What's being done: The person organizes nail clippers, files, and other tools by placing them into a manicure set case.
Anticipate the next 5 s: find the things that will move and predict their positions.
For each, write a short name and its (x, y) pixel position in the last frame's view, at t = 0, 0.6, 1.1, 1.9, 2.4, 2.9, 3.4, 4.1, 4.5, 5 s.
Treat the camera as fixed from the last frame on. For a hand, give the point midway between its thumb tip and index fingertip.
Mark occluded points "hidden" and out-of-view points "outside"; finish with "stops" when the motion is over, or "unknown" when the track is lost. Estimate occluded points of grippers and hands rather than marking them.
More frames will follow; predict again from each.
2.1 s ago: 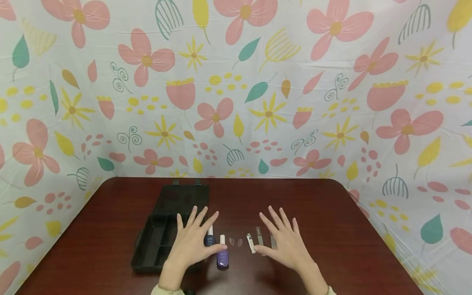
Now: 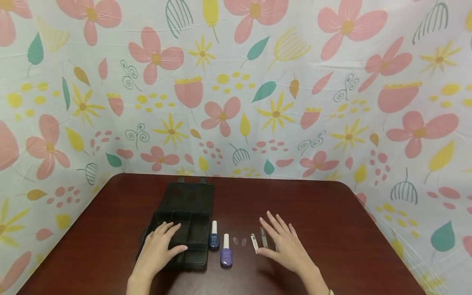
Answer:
left hand: (191, 236) (176, 239) (161, 245) (150, 246) stops

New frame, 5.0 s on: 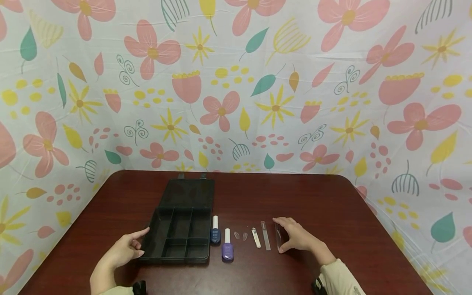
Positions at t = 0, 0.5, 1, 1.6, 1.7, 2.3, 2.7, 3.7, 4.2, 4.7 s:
clear glass nail file: (278, 237) (281, 236) (279, 234) (270, 226) (270, 225) (256, 222) (248, 219) (220, 211) (210, 214) (202, 217)
right hand: (283, 234) (285, 232) (285, 228) (281, 217) (279, 218) (266, 214) (259, 211) (230, 204) (220, 204) (212, 207)

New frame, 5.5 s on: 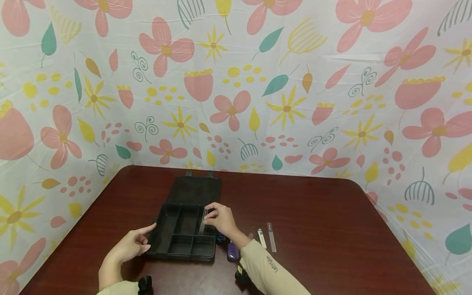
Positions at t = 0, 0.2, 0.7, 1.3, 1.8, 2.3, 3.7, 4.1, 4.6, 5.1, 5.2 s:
right hand: (211, 215) (211, 215) (211, 216) (216, 215) (224, 215) (233, 215) (263, 216) (270, 221) (276, 229) (279, 236) (279, 236)

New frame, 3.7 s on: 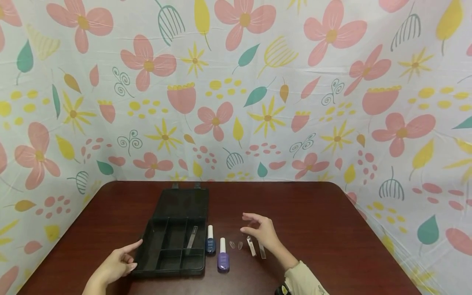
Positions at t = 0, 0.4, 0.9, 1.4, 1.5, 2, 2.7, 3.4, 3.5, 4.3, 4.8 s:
clear glass nail file: (262, 248) (262, 248) (262, 248) (262, 248) (262, 248) (260, 244) (263, 241) (259, 236) (259, 235) (242, 229) (230, 223)
right hand: (249, 222) (256, 226) (263, 234) (266, 240) (267, 240) (266, 241) (266, 237) (267, 226) (267, 226) (253, 218) (241, 213)

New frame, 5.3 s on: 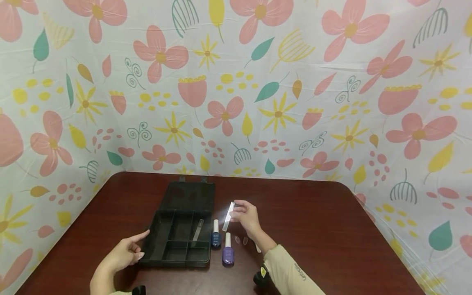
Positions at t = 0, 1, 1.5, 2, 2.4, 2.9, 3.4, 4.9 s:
clear glass nail file: (229, 216) (207, 225) (206, 228) (207, 232) stops
right hand: (240, 208) (217, 214) (214, 220) (215, 221) (219, 221) (227, 219) (241, 217) (261, 239)

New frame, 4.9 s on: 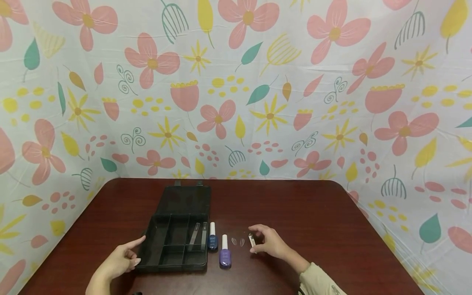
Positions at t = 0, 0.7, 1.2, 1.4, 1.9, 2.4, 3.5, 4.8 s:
silver nail clipper: (252, 243) (252, 243) (253, 243) (253, 243) (254, 241) (254, 241) (239, 230) (210, 222)
right hand: (256, 239) (258, 241) (258, 242) (258, 242) (257, 241) (258, 238) (248, 225) (221, 216)

